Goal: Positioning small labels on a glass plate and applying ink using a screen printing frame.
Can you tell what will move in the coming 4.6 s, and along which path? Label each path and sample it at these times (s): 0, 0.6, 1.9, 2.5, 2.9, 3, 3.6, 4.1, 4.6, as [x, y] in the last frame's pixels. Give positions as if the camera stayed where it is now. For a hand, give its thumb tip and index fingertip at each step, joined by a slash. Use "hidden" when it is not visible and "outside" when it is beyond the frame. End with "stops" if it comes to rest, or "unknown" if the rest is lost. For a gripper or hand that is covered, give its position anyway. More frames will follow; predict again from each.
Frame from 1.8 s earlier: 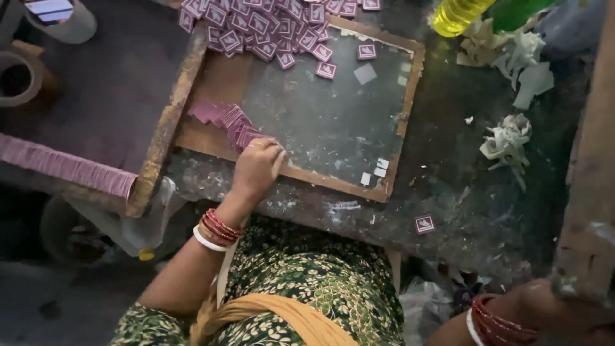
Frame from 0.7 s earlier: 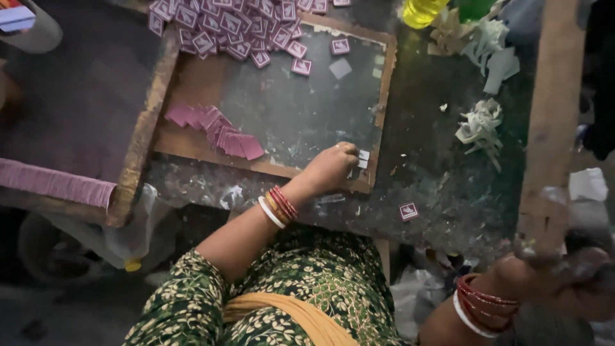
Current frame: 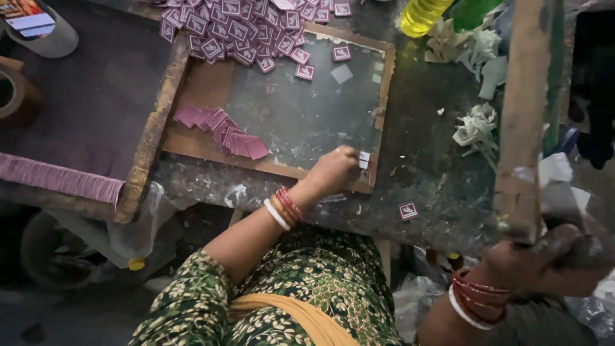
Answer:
wooden screen printing frame with green mesh: [533, 125] [436, 140] [536, 149] [537, 147] [540, 141] [540, 140] [465, 116] [439, 135] [476, 110]
small ink-stained squeegee: [559, 207] [359, 136] hidden hidden hidden hidden [441, 209] [355, 144] [463, 215]
small pink square label: hidden hidden hidden [245, 161] [342, 159] [347, 162] [352, 154] stops
left hand: [350, 176]/[355, 175] [321, 210]/[307, 199] [261, 152]/[255, 148] [259, 170]/[258, 160] [336, 174]/[343, 166] [342, 175]/[348, 169] [348, 202]/[349, 199] [316, 206]/[305, 193] [355, 199]/[356, 186]
right hand: [565, 232]/[580, 221] [359, 143]/[355, 134] [525, 263]/[557, 269] [532, 261]/[557, 254] [550, 258]/[574, 257] [548, 254]/[575, 260] [432, 209]/[438, 202] [356, 160]/[349, 150] [435, 209]/[438, 200]

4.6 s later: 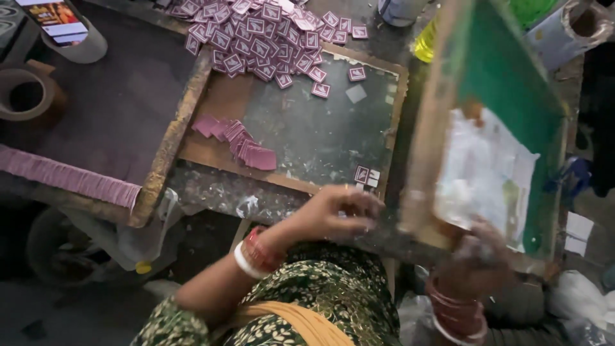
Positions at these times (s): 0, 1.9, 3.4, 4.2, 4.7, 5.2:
wooden screen printing frame with green mesh: [485, 139] hidden [459, 156] [562, 160] [553, 158] [544, 143]
small ink-stained squeegee: [471, 240] hidden [397, 229] [500, 238] [582, 246] [567, 235]
small pink square label: hidden hidden hidden [294, 157] [356, 172] [360, 174]
left hand: [365, 219]/[366, 206] [357, 197]/[362, 186] [349, 241]/[342, 227] [311, 167]/[303, 161] [350, 185]/[355, 179] [354, 195]/[359, 191]

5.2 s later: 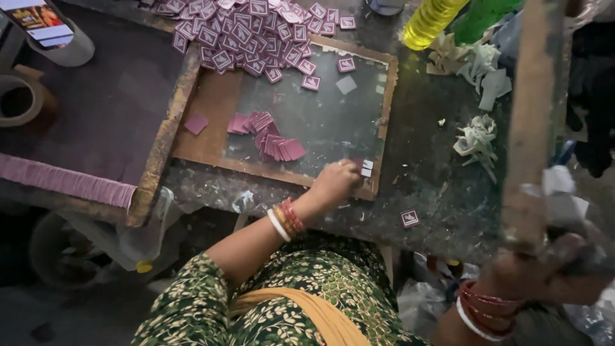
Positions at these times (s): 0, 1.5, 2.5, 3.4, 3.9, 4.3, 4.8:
wooden screen printing frame with green mesh: [538, 125] [529, 119] [525, 132] [446, 137] [437, 124] [438, 134] [466, 122]
small ink-stained squeegee: [563, 216] [555, 222] [550, 217] [384, 128] [370, 177] [357, 152] [450, 220]
small pink square label: [357, 165] [349, 142] hidden hidden hidden hidden hidden
left hand: [351, 186]/[356, 182] [347, 143]/[343, 139] [350, 175]/[353, 172] [334, 203]/[315, 190] [333, 194]/[313, 182] [329, 208]/[311, 198] [361, 219]/[366, 200]
right hand: [567, 241]/[570, 226] [560, 247]/[573, 238] [558, 247]/[562, 232] [385, 136]/[384, 126] [370, 185]/[369, 172] [361, 169]/[353, 156] [418, 211]/[427, 204]

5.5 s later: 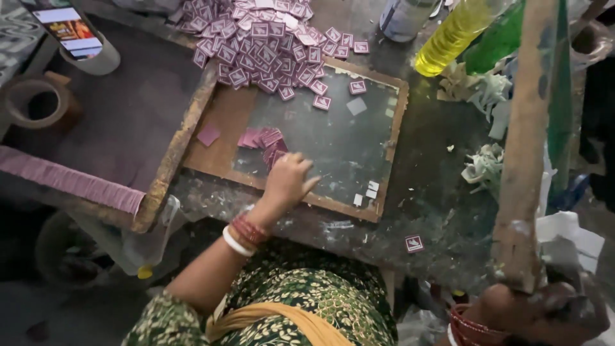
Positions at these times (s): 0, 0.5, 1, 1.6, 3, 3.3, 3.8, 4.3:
wooden screen printing frame with green mesh: [533, 149] [536, 153] [544, 158] [550, 151] [482, 139] [537, 149] [545, 148] [541, 151]
small ink-stained squeegee: [561, 258] [561, 253] [572, 254] [576, 244] [462, 246] [561, 243] [570, 246] [566, 239]
small pink square label: hidden [334, 182] [365, 179] [366, 177] [363, 178] [363, 178] [345, 142] hidden
small pink square label: hidden [317, 173] [346, 169] [354, 159] [354, 159] [347, 147] [348, 123] [353, 120]
left hand: [317, 176]/[310, 165] [336, 190]/[337, 186] [362, 194]/[367, 189] [365, 188]/[368, 186] [372, 246]/[369, 230] [346, 167]/[343, 167] [350, 152]/[345, 146] [344, 132]/[348, 127]
right hand: [565, 291]/[593, 284] [576, 279]/[589, 274] [581, 282]/[588, 272] [584, 276]/[596, 262] [419, 243]/[424, 229] [563, 273]/[579, 260] [575, 277]/[588, 266] [573, 269]/[588, 257]

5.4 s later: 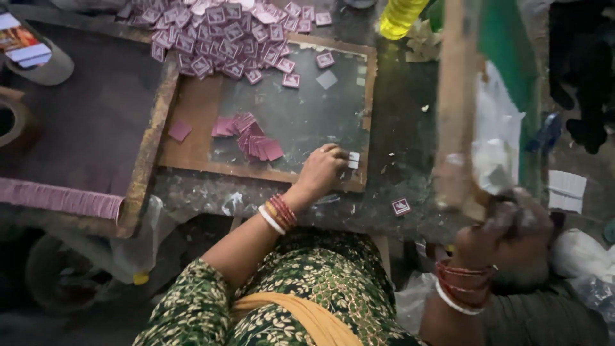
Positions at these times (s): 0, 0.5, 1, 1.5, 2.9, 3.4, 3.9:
wooden screen printing frame with green mesh: [485, 106] [426, 131] [425, 136] [482, 105] [529, 119] [430, 108] [415, 137]
small ink-stained squeegee: [504, 204] [349, 166] [343, 194] [497, 225] [567, 204] [403, 197] [338, 155]
left hand: [340, 174]/[346, 168] [315, 207]/[297, 194] [311, 210]/[298, 201] [325, 159]/[322, 156] [339, 177]/[342, 171] [331, 207]/[332, 203] [311, 214]/[296, 202]
right hand: [508, 208]/[516, 198] [349, 172]/[345, 160] [345, 206]/[337, 189] [495, 221]/[503, 209] [573, 238]/[557, 245] [398, 192]/[404, 178] [341, 168]/[333, 155]

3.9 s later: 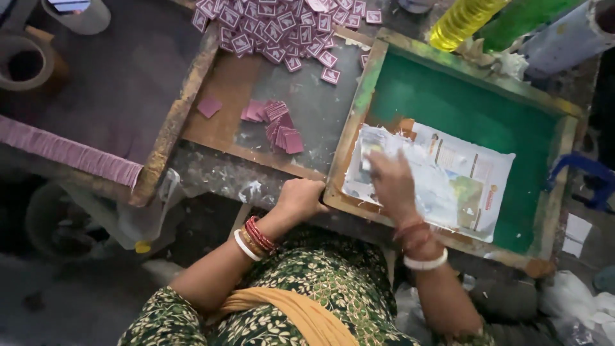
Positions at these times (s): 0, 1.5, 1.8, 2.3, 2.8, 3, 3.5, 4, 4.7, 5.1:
wooden screen printing frame with green mesh: [454, 152] [572, 145] [558, 134] [569, 132] [454, 161] [452, 161] [467, 162] [572, 128] [588, 131] [600, 127]
small ink-stained squeegee: [371, 157] [597, 247] [579, 239] [551, 259] [386, 172] [380, 136] [383, 211] [559, 264] [580, 272] outside
small pink square label: hidden [313, 159] [363, 160] [365, 163] hidden hidden hidden [357, 159] hidden hidden
small pink square label: hidden hidden hidden hidden hidden hidden hidden hidden [293, 135] [351, 162]
left hand: [331, 210]/[316, 196] [315, 167]/[320, 160] [360, 173]/[365, 166] [357, 183]/[362, 178] [331, 209]/[316, 188] [323, 204]/[314, 191] [333, 216]/[326, 201] [355, 148]/[352, 144] [294, 149]/[290, 138] [349, 171]/[353, 164]
right hand: [372, 170]/[366, 156] [585, 277]/outside [585, 267]/[586, 266] [547, 257]/[552, 251] [385, 172]/[383, 164] [379, 151]/[375, 138] [380, 218]/[384, 201] [557, 267]/[557, 251] [583, 272]/[572, 258] [605, 258]/outside

